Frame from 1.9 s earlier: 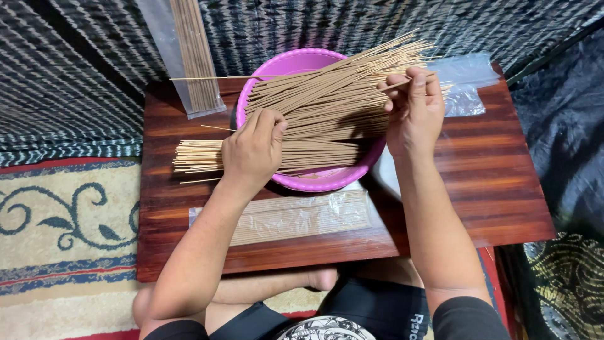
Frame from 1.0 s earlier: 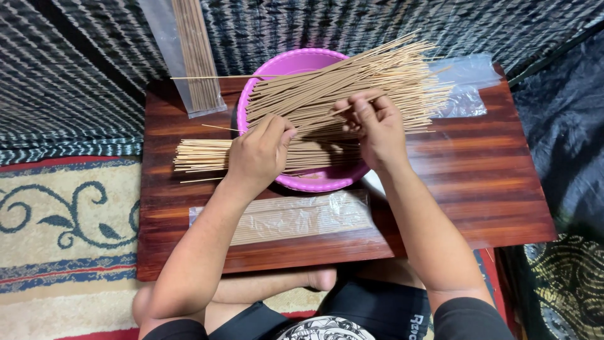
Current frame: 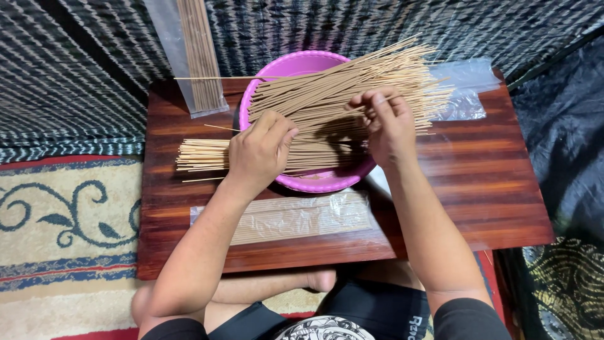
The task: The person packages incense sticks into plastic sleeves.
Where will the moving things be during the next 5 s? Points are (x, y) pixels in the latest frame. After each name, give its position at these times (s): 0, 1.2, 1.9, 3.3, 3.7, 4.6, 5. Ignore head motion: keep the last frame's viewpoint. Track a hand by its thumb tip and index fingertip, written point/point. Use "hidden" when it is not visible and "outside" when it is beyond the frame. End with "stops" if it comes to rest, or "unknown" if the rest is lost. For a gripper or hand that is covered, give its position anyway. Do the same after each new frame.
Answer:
left hand: (296, 131)/(291, 134) (293, 131)/(286, 122) (292, 129)/(287, 132) (296, 133)/(290, 137) (299, 136)/(291, 137) (296, 136)/(296, 133) (287, 128)/(284, 121)
right hand: (378, 92)/(369, 94) (406, 83)/(393, 84) (366, 98)/(361, 96) (344, 110)/(339, 111) (364, 102)/(357, 105) (328, 125)/(326, 119) (392, 87)/(382, 86)

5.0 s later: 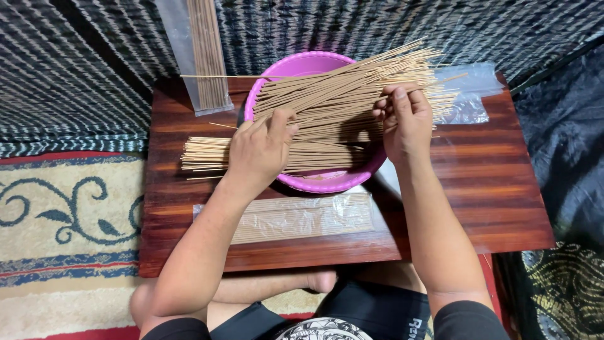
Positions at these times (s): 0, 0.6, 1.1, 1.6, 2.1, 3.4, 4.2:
thin brown incense stick: (373, 101) (372, 102) (372, 99) (371, 100) (368, 101) (367, 120) (367, 105)
left hand: (295, 128)/(292, 121) (294, 127)/(288, 127) (290, 125)/(287, 126) (290, 132)/(285, 132) (291, 126)/(287, 119) (300, 135)/(295, 129) (295, 130)/(292, 130)
right hand: (399, 90)/(389, 88) (396, 92)/(391, 91) (406, 86)/(397, 85) (401, 89)/(393, 88) (393, 92)/(387, 91) (339, 125)/(338, 118) (393, 92)/(378, 96)

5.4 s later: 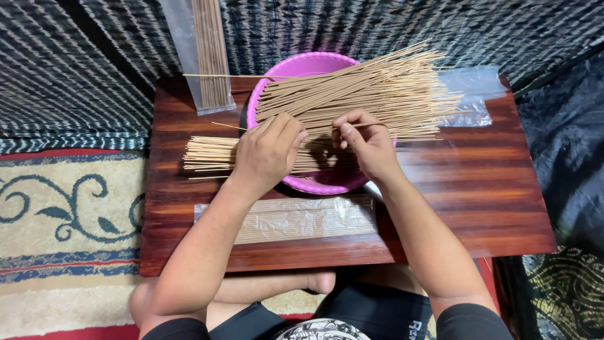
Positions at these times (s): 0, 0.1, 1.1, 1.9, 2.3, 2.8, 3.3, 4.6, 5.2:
thin brown incense stick: (373, 124) (370, 113) (376, 104) (377, 122) (374, 118) (374, 111) (372, 100) (375, 103) (373, 109)
left hand: (305, 136)/(298, 135) (303, 135)/(299, 131) (302, 133)/(299, 130) (306, 137)/(303, 130) (309, 137)/(301, 132) (300, 131)/(294, 129) (284, 118)/(280, 119) (295, 132)/(291, 128) (305, 135)/(300, 134)
right hand: (342, 124)/(337, 123) (372, 106)/(360, 110) (401, 95)/(394, 91) (348, 123)/(344, 121) (356, 117)/(350, 118) (378, 101)/(370, 106) (434, 86)/(412, 88) (418, 92)/(403, 89) (401, 93)/(385, 96)

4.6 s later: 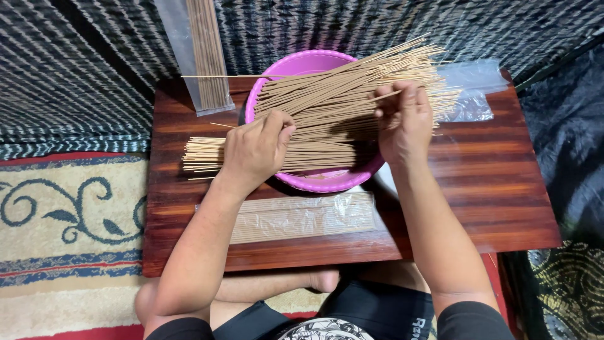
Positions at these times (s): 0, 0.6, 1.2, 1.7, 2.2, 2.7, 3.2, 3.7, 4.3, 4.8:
left hand: (291, 131)/(286, 127) (300, 134)/(296, 132) (286, 121)/(283, 122) (291, 128)/(284, 131) (294, 132)/(287, 135) (291, 129)/(286, 128) (286, 123)/(283, 124) (277, 116)/(277, 116) (288, 123)/(287, 123) (283, 119)/(282, 120)
right hand: (414, 87)/(399, 84) (397, 89)/(381, 93) (419, 84)/(409, 84) (374, 100)/(363, 99) (377, 100)/(367, 102) (382, 98)/(370, 99) (386, 95)/(376, 95) (392, 91)/(380, 92) (364, 104)/(355, 104) (383, 95)/(373, 94)

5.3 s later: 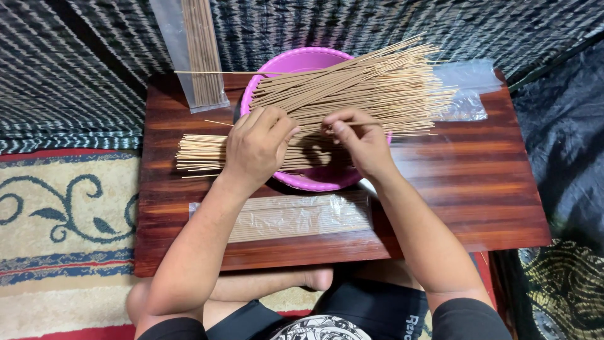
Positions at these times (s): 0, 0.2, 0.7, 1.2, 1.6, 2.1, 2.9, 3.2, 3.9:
thin brown incense stick: (366, 124) (364, 112) (366, 117) (371, 118) (372, 118) (370, 126) (365, 105) stops
right hand: (333, 122)/(328, 117) (353, 108)/(344, 106) (336, 118)/(331, 112) (330, 123)/(327, 117) (333, 122)/(331, 116) (324, 128)/(320, 120) (365, 100)/(356, 100) (359, 103)/(352, 100) (381, 93)/(373, 92)

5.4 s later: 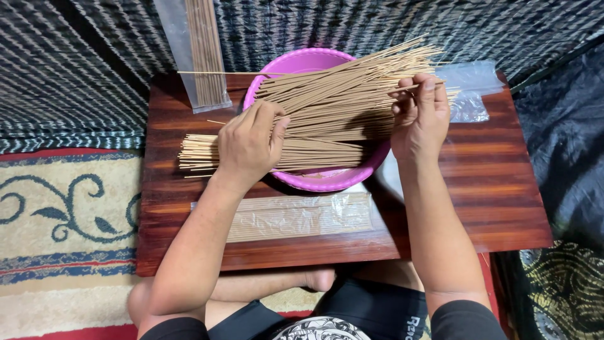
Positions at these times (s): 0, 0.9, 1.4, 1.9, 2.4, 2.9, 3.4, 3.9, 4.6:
thin brown incense stick: (373, 96) (368, 122) (367, 106) (368, 117) (369, 116) (372, 99) (372, 98) (369, 99) (369, 94)
left hand: (287, 121)/(281, 118) (292, 130)/(292, 131) (288, 121)/(285, 122) (302, 135)/(300, 129) (301, 134)/(299, 134) (290, 123)/(282, 125) (292, 125)/(282, 126) (285, 123)/(279, 125) (278, 115)/(271, 111)
right hand: (431, 82)/(419, 78) (333, 121)/(328, 120) (391, 93)/(378, 97) (349, 115)/(341, 117) (341, 120)/(337, 117) (410, 84)/(404, 84) (405, 86)/(395, 87) (404, 86)/(394, 86) (419, 82)/(405, 81)

